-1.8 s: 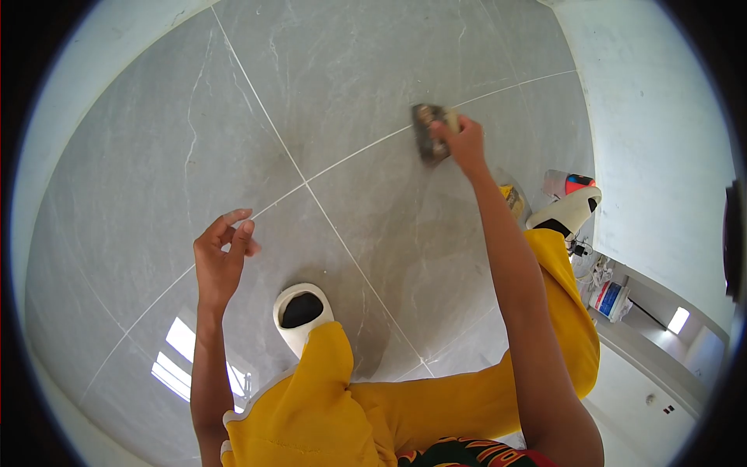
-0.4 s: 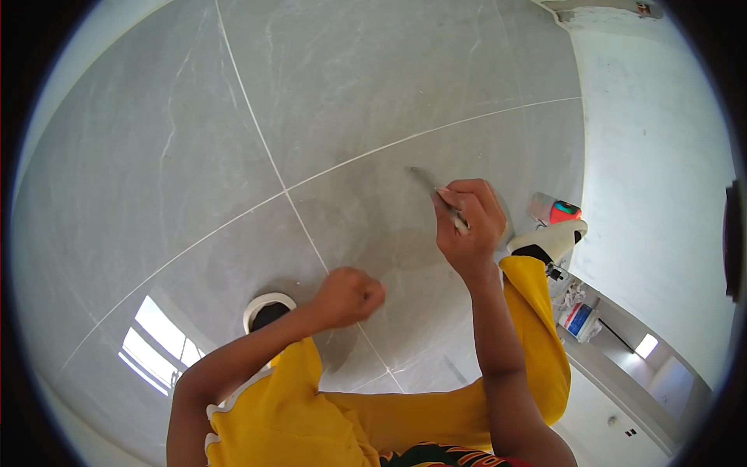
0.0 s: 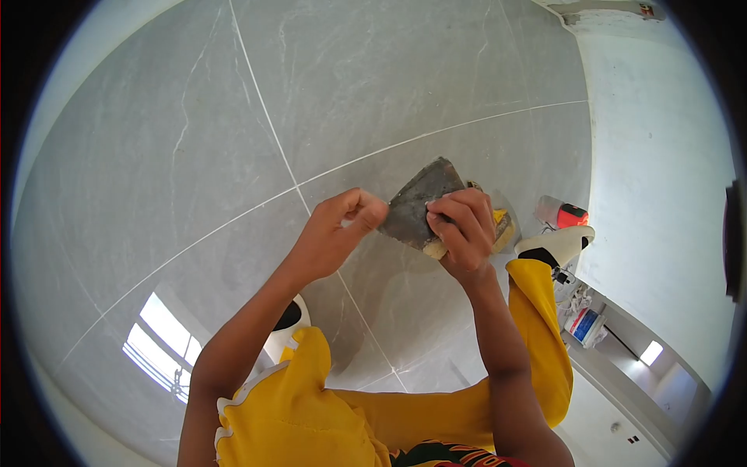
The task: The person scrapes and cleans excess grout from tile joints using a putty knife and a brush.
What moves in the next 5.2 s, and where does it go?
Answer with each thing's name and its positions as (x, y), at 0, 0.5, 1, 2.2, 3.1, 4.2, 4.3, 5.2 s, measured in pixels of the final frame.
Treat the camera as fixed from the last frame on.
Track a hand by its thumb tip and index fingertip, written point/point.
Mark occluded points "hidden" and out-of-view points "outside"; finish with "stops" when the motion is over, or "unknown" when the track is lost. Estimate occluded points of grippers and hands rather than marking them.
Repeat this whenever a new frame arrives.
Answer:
wide metal putty scraper: (425, 208) (403, 232) (383, 241) (532, 122) (491, 115) (341, 229) (332, 233) (250, 257)
yellow-handled paintbrush: (497, 218) (497, 218) (497, 218) (497, 218) (497, 218) (497, 218) (488, 218) (481, 130)
left hand: (389, 218)/(378, 221) (352, 204)/(344, 217) (356, 216)/(342, 237) (289, 199)/(280, 231) (252, 192)/(252, 217) (352, 219)/(366, 210) (326, 217)/(344, 218) (239, 245)/(253, 232)
right hand: (430, 218)/(437, 217) (406, 251)/(412, 250) (389, 263)/(395, 259) (537, 118)/(538, 119) (486, 114)/(489, 114) (471, 235)/(479, 193) (496, 242)/(508, 202) (446, 129)/(456, 105)

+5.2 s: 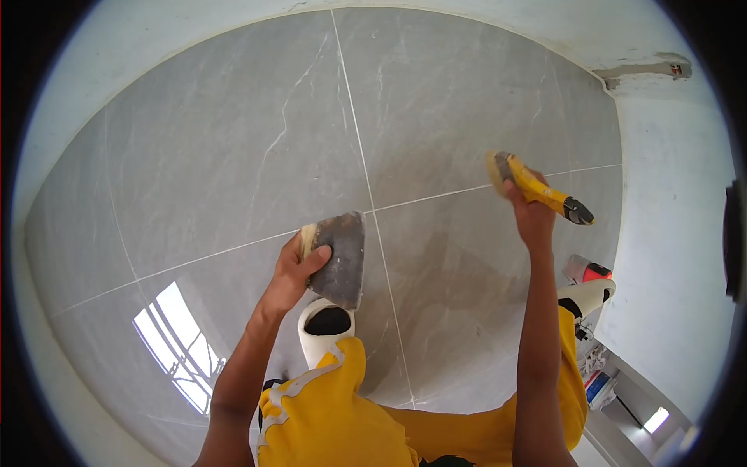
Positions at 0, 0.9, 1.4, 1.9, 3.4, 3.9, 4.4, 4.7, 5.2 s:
wide metal putty scraper: (335, 258) (255, 242) (287, 209) (316, 196) (441, 256) (454, 257) (468, 274) (493, 223) (484, 207)
yellow-handled paintbrush: (533, 187) (417, 272) (426, 294) (455, 237) (476, 307) stops
left hand: (331, 244)/(339, 238) (241, 233)/(245, 219) (266, 197)/(275, 183) (293, 183)/(301, 173) (437, 188)/(414, 153) (440, 243)/(431, 248) (452, 263)/(439, 264) (403, 236)/(377, 254) (392, 235)/(385, 246)
right hand: (507, 183)/(516, 164) (414, 251)/(395, 240) (431, 272)/(419, 260) (469, 226)/(467, 211) (438, 269)/(432, 265) (451, 267)/(445, 261) (469, 280)/(463, 277) (492, 240)/(490, 226) (488, 214)/(484, 194)

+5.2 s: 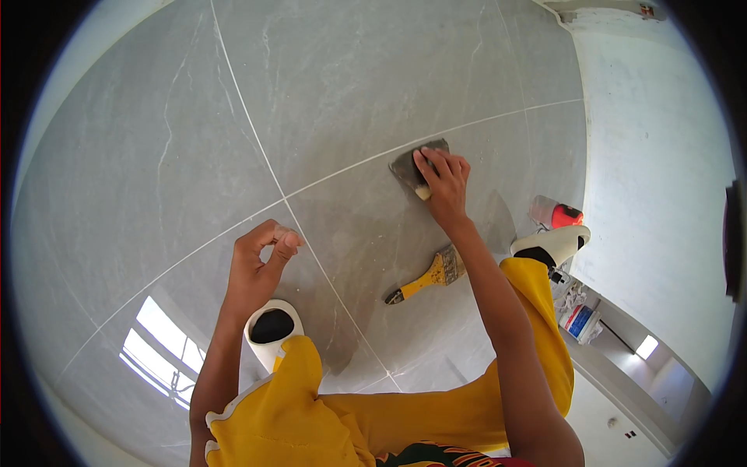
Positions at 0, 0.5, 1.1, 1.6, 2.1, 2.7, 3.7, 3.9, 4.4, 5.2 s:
wide metal putty scraper: (420, 167) (420, 163) (420, 149) (401, 186) (380, 179) (364, 178) (342, 220) (321, 196) (408, 253) (202, 213)
yellow-handled paintbrush: (434, 273) (434, 273) (434, 273) (434, 273) (434, 273) (434, 273) (434, 273) (434, 273) (434, 273) (452, 247)
left hand: (297, 236)/(296, 247) (292, 244)/(292, 240) (298, 254)/(299, 251) (340, 297)/(322, 314) (345, 290)/(339, 295) (358, 299)/(361, 296) (338, 333)/(337, 331) (335, 322)/(331, 324) (288, 234)/(289, 214) (198, 220)/(220, 179)
right hand: (427, 174)/(417, 152) (426, 170)/(417, 148) (431, 164)/(419, 141) (409, 189)/(395, 168) (390, 188)/(375, 167) (374, 189)/(360, 169) (351, 223)/(335, 209) (338, 208)/(325, 190) (391, 273)/(393, 251) (447, 264)/(455, 247)

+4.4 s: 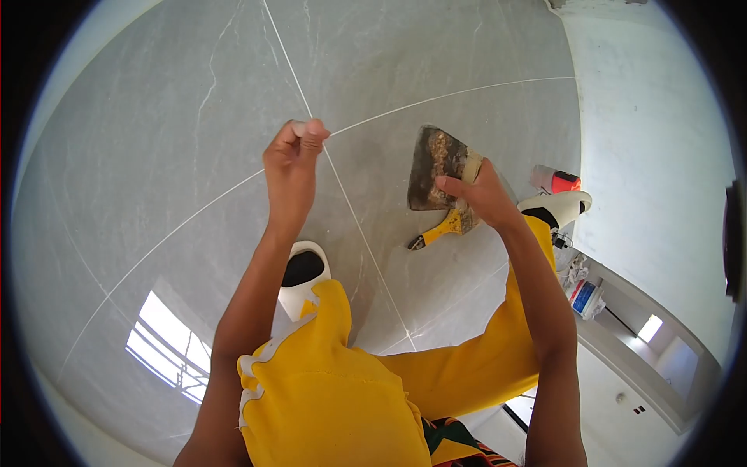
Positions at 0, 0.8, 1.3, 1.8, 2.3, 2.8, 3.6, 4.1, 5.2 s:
wide metal putty scraper: (440, 169) (262, 126) (263, 140) (231, 128) (243, 129) (250, 130) (422, 36) (450, 80) (450, 119)
yellow-handled paintbrush: (449, 223) (468, 190) (417, 254) (369, 235) (379, 215) (581, 127) (496, 111) (488, 131) (525, 163)
left hand: (343, 143)/(339, 135) (262, 125)/(279, 102) (265, 139)/(281, 118) (235, 132)/(253, 104) (246, 134)/(255, 101) (255, 129)/(260, 102) (431, 44)/(402, 45) (459, 84)/(437, 84) (450, 127)/(442, 104)
right hand: (428, 184)/(426, 171) (465, 202)/(471, 187) (419, 246)/(405, 232) (377, 234)/(359, 222) (393, 210)/(377, 196) (559, 132)/(564, 123) (502, 119)/(499, 101) (501, 134)/(496, 122) (530, 161)/(524, 150)

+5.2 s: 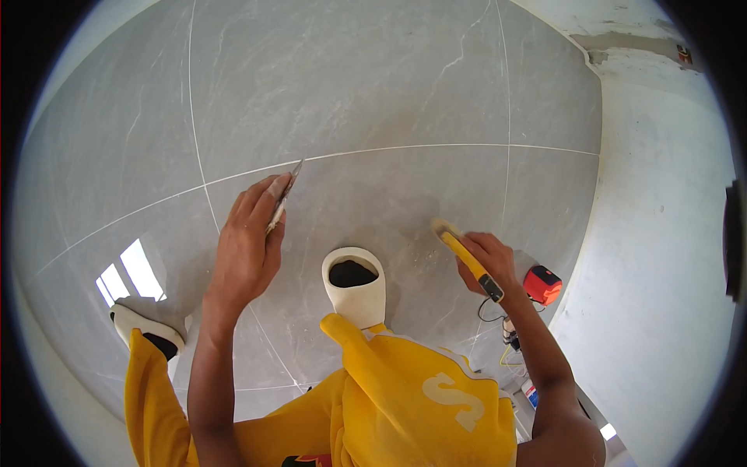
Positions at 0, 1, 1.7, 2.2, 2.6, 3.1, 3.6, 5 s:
wide metal putty scraper: (284, 197) (370, 189) (347, 167) (318, 177) (265, 195) (231, 221) (216, 209) (210, 22)
yellow-handled paintbrush: (465, 257) (408, 312) (408, 312) (408, 312) (408, 312) hidden hidden hidden
left hand: (278, 209)/(280, 176) (142, 203)/(144, 218) (104, 350)/(103, 344) (98, 358)/(98, 374) (118, 370)/(116, 362) (115, 370)/(112, 364) (119, 372)/(115, 361) (154, 389)/(143, 381)
right hand: (467, 258)/(461, 242) (388, 202)/(370, 182) (356, 185)/(336, 165) (325, 196)/(306, 179) (273, 198)/(251, 183) (240, 223)/(219, 218) (216, 209)/(209, 196) (198, 17)/(199, 3)

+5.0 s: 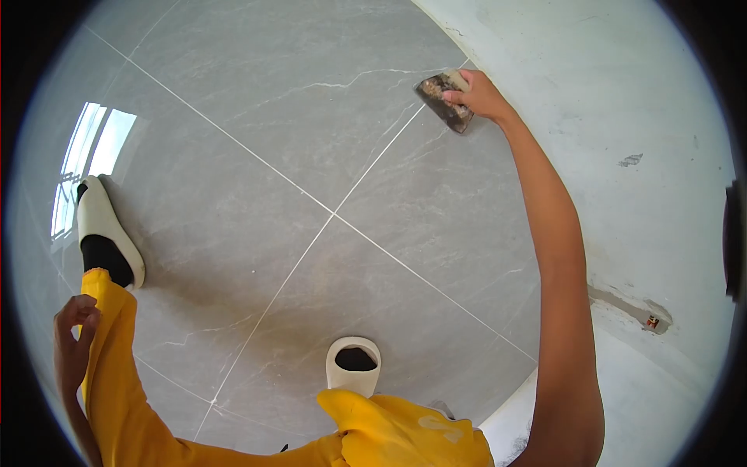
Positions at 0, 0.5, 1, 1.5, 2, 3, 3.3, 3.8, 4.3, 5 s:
wide metal putty scraper: (447, 99) (449, 65) (437, 69) (460, 114) (448, 103) (452, 87) (445, 87) (445, 135) (386, 191) (490, 110)
left hand: (89, 319)/(82, 299) (87, 317)/(81, 295) (88, 322)/(81, 298) (87, 320)/(82, 294) (85, 314)/(81, 285) (89, 317)/(84, 288) (92, 323)/(85, 293) (89, 322)/(80, 292) (291, 245)/(287, 232) (315, 123)/(314, 141)
right hand: (451, 88)/(457, 76) (450, 65)/(448, 54) (440, 68)/(434, 58) (476, 124)/(461, 102) (466, 112)/(438, 97) (472, 93)/(443, 83) (468, 94)/(442, 84) (466, 127)/(450, 119) (399, 181)/(386, 174) (492, 108)/(498, 108)

